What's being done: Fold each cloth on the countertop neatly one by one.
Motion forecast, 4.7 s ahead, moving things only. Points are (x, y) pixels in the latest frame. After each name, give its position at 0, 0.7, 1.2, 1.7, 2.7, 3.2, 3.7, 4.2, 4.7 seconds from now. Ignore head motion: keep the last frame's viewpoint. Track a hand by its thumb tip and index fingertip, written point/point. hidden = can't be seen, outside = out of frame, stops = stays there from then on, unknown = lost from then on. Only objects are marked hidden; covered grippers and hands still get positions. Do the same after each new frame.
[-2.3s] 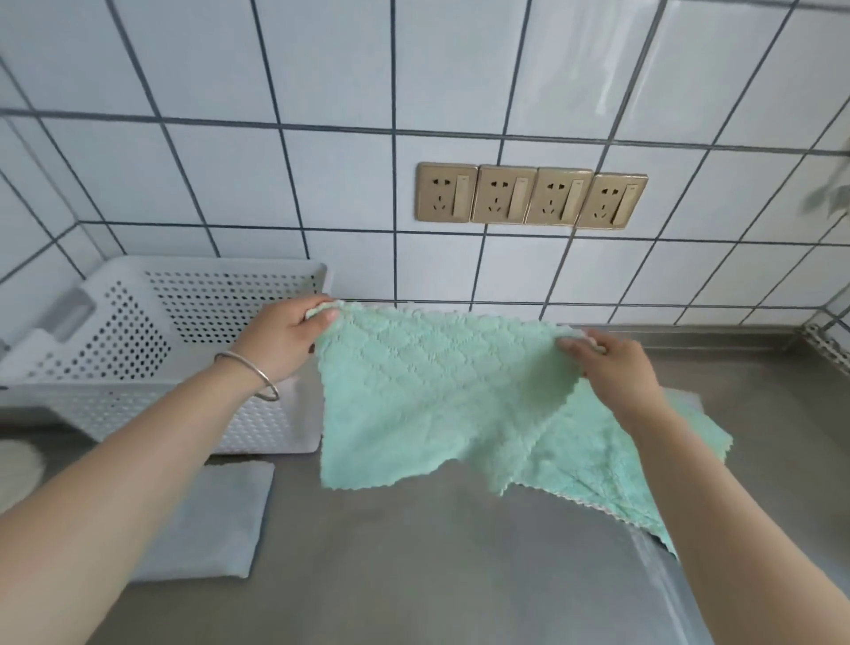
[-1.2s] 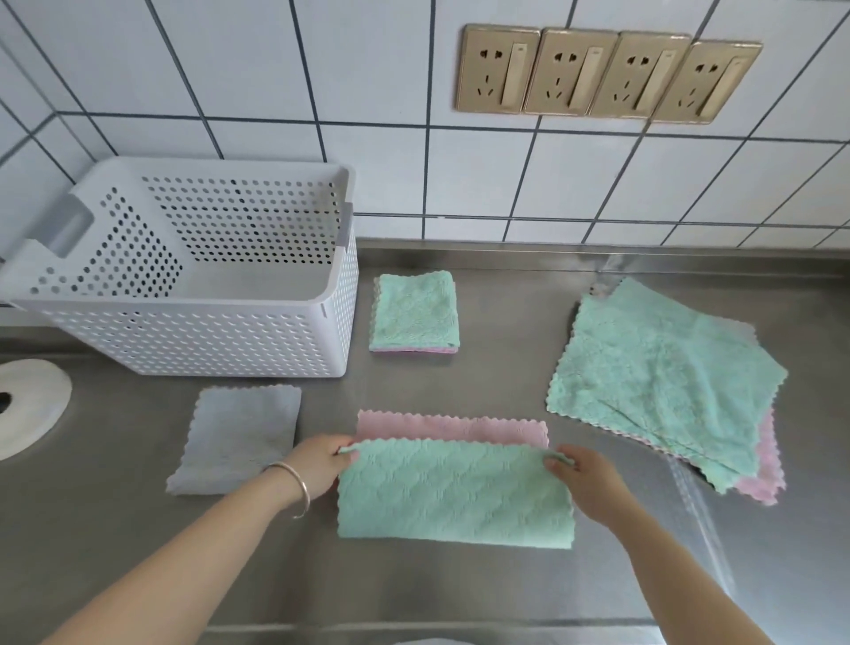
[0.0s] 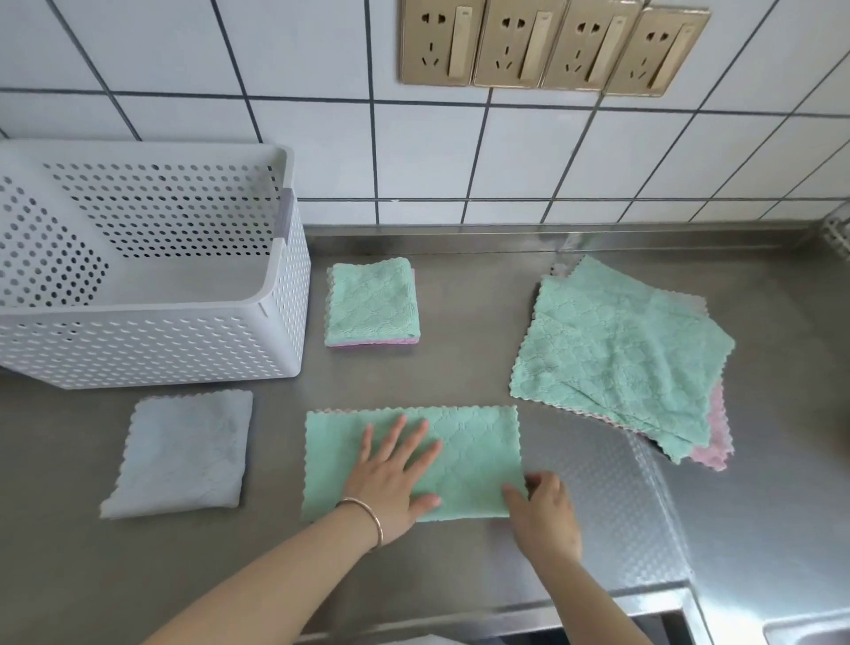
green and pink cloth: (418, 463) (383, 460) (370, 457) (375, 457) (236, 437) (236, 447) (184, 446) stops
green and pink cloth: (620, 352) (620, 352) (620, 352) (620, 352) (620, 352) (620, 352) (620, 352) (604, 361) (592, 345)
left hand: (438, 494)/(440, 436) (427, 411)/(405, 448) (326, 434)/(319, 458) (329, 431)/(300, 439) (148, 430)/(120, 439) (160, 443)/(125, 449) (440, 398)/(445, 390) (521, 414)/(531, 401) (599, 296)/(583, 298)
right hand: (512, 484)/(530, 478) (419, 511)/(416, 485) (368, 550)/(375, 478) (366, 513)/(379, 478) (217, 432)/(219, 446) (232, 437)/(247, 446) (524, 418)/(514, 409) (572, 428)/(588, 410) (666, 355)/(655, 347)

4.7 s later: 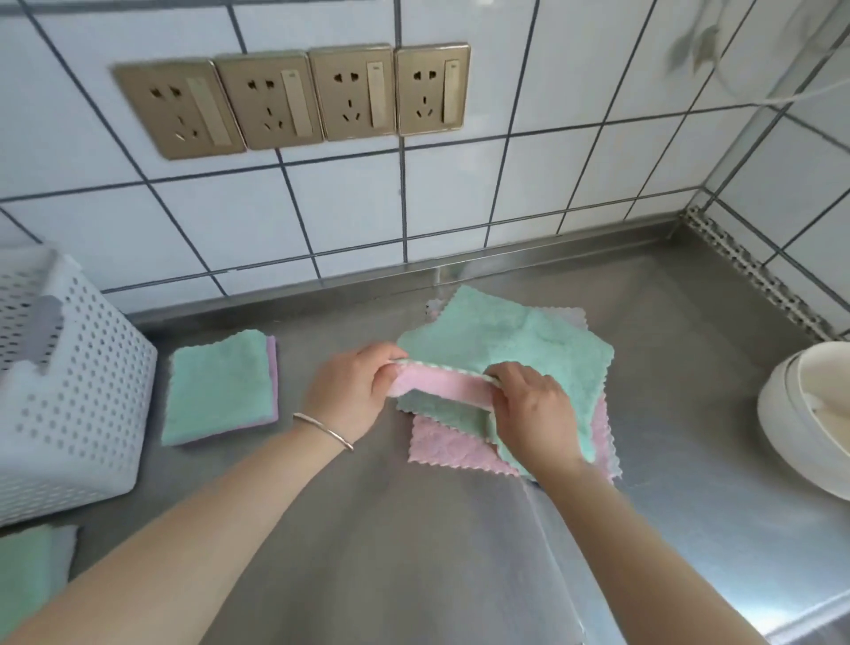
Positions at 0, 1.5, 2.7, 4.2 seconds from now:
green and pink cloth: (465, 383) (309, 582) (308, 553) (218, 572)
left hand: (400, 356)/(402, 354) outside (216, 566)/(221, 525) (135, 577)/(129, 600)
right hand: (504, 396)/(493, 390) (384, 585)/(382, 609) (386, 515)/(402, 520) outside/(215, 580)

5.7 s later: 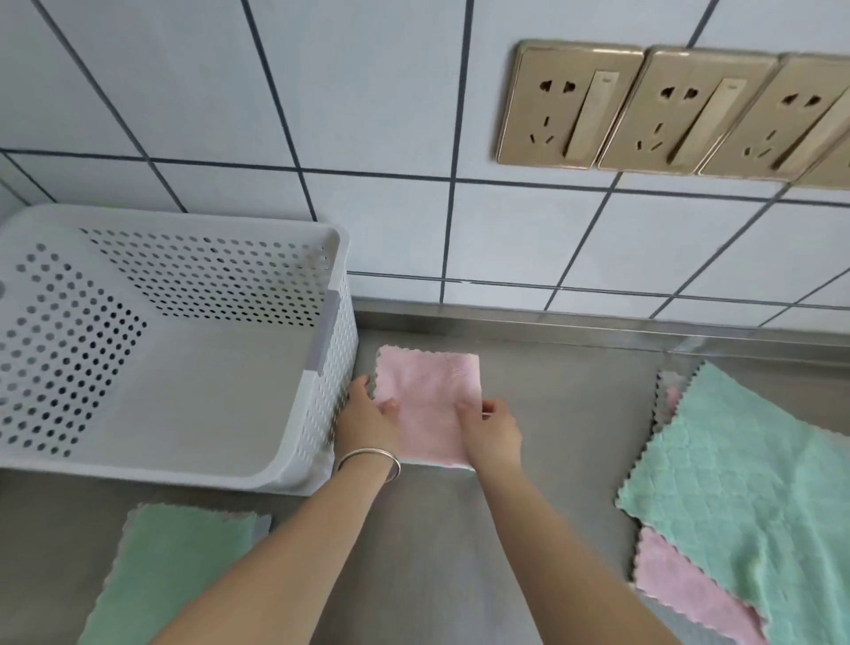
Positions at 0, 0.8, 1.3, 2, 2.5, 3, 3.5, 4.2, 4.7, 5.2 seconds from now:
green and pink cloth: (750, 499) (755, 510) (762, 499) (726, 488) (549, 566) outside outside outside outside outside
left hand: (385, 402)/(367, 376) (620, 571)/(654, 544) (656, 479)/(672, 477) (642, 410)/(624, 412) outside outside (315, 600)/(309, 623) (321, 584)/(304, 586) outside outside
right hand: (466, 402)/(472, 406) (732, 597)/(722, 573) (800, 631)/(768, 586) outside outside outside outside (582, 603)/(591, 612) outside outside

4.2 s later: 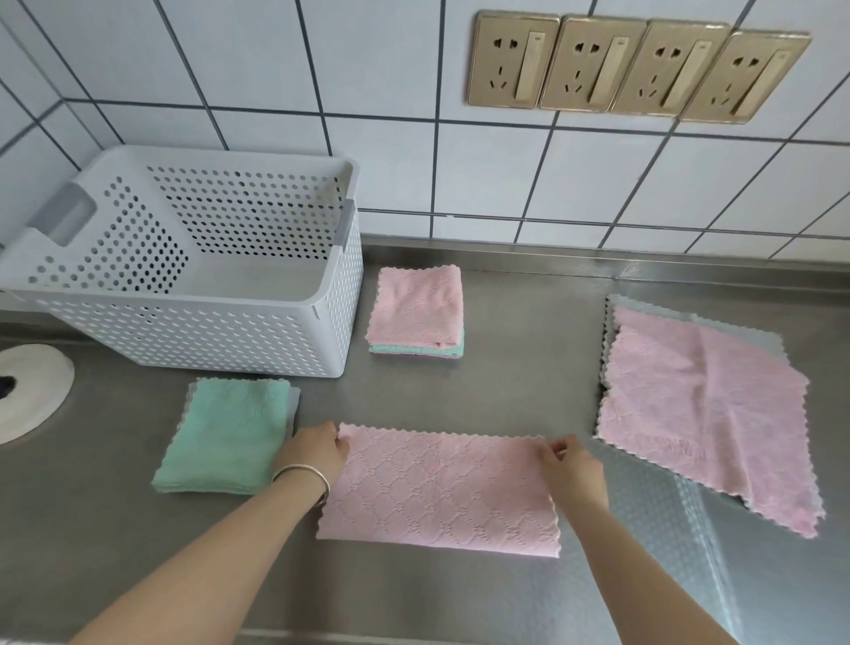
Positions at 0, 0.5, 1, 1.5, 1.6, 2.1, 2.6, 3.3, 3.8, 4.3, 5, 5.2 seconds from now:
green and pink cloth: (441, 489) (434, 485) (416, 481) (398, 472) (397, 474) (395, 475) (401, 474) (271, 427) (247, 435) (230, 428) stops
green and pink cloth: (707, 410) (707, 410) (707, 410) (707, 410) (707, 410) (707, 410) (707, 410) (707, 410) (707, 410) (707, 410) (763, 393) (773, 392)
left hand: (342, 433)/(328, 440) (461, 539)/(451, 487) (482, 456)/(478, 477) (351, 454)/(356, 465) (349, 458)/(352, 464) (344, 458)/(329, 460) (345, 460)/(332, 466) (202, 415)/(182, 411) (202, 409)/(190, 386) (556, 468)/(560, 448) (627, 429)/(611, 427) (649, 394)/(649, 399)
right hand: (540, 442)/(548, 453) (536, 530)/(555, 525) (470, 525)/(473, 506) (375, 567)/(399, 477) (378, 567)/(398, 472) (367, 560)/(391, 486) (412, 487)/(410, 501) (267, 427)/(275, 443) (291, 420)/(299, 425) (638, 446)/(633, 430) (638, 455)/(643, 454) (663, 444)/(669, 448)

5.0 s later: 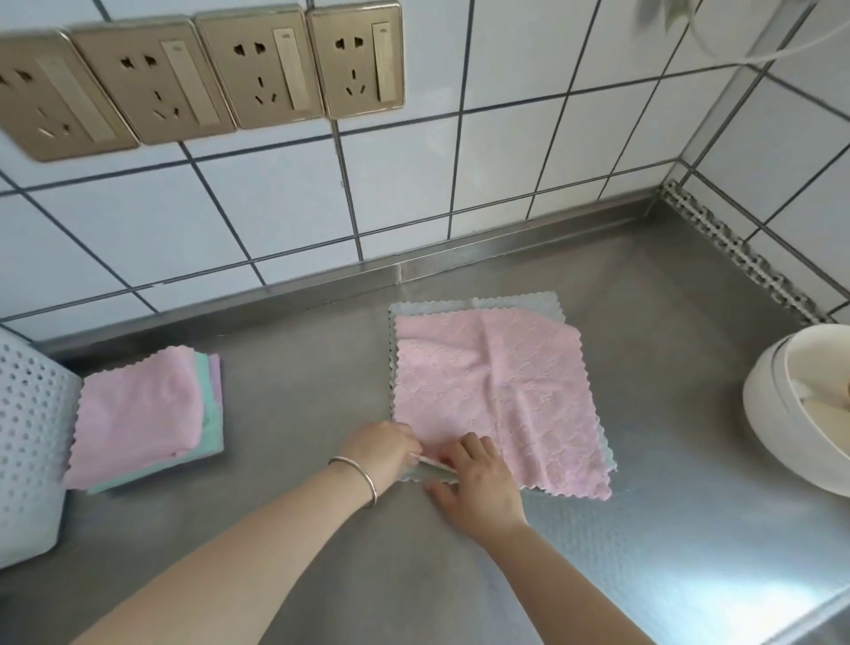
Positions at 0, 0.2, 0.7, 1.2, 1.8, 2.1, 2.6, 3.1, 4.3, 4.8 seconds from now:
green and pink cloth: (494, 396) (496, 395) (434, 340) (129, 453) outside outside outside (231, 628) outside outside
left hand: (418, 460)/(413, 457) (423, 418)/(431, 418) (292, 298)/(310, 293) outside outside outside (97, 601)/(100, 619) (106, 580)/(101, 591) (129, 604)/(142, 622) (185, 606)/(172, 632)
right hand: (433, 487)/(445, 477) (457, 461)/(462, 464) (572, 330)/(562, 328) (332, 314)/(326, 348) outside (379, 638)/outside (350, 532)/(356, 563) (353, 510)/(364, 541) outside outside

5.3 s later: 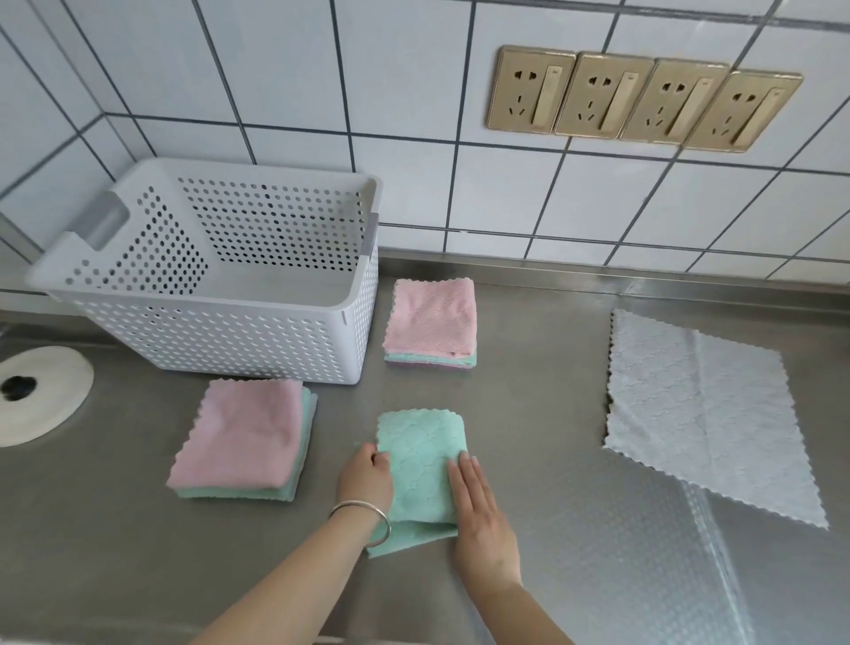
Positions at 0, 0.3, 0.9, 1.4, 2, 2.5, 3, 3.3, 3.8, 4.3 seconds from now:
green and pink cloth: (420, 476) (408, 487) (407, 489) (432, 422) (435, 323) (430, 318) stops
grey and purple cloth: (705, 410) (705, 410) (705, 410) (705, 410) (705, 410) (705, 410) (697, 410) (697, 411) (673, 414) (537, 435)
left hand: (380, 454)/(380, 470) (365, 480)/(366, 494) (380, 491)/(354, 491) (400, 421)/(385, 421) (408, 320)/(388, 308) (496, 335)/(495, 293) (645, 473)/(647, 439) (607, 478)/(625, 458) (608, 422)/(622, 419) (447, 487)/(461, 471)
right hand: (474, 524)/(450, 463) (465, 542)/(442, 462) (458, 515)/(439, 467) (470, 414)/(477, 432) (467, 322)/(467, 333) (569, 383)/(577, 368) (690, 483)/(686, 468) (713, 470)/(701, 480) (703, 517)/(691, 484) (605, 513)/(596, 523)

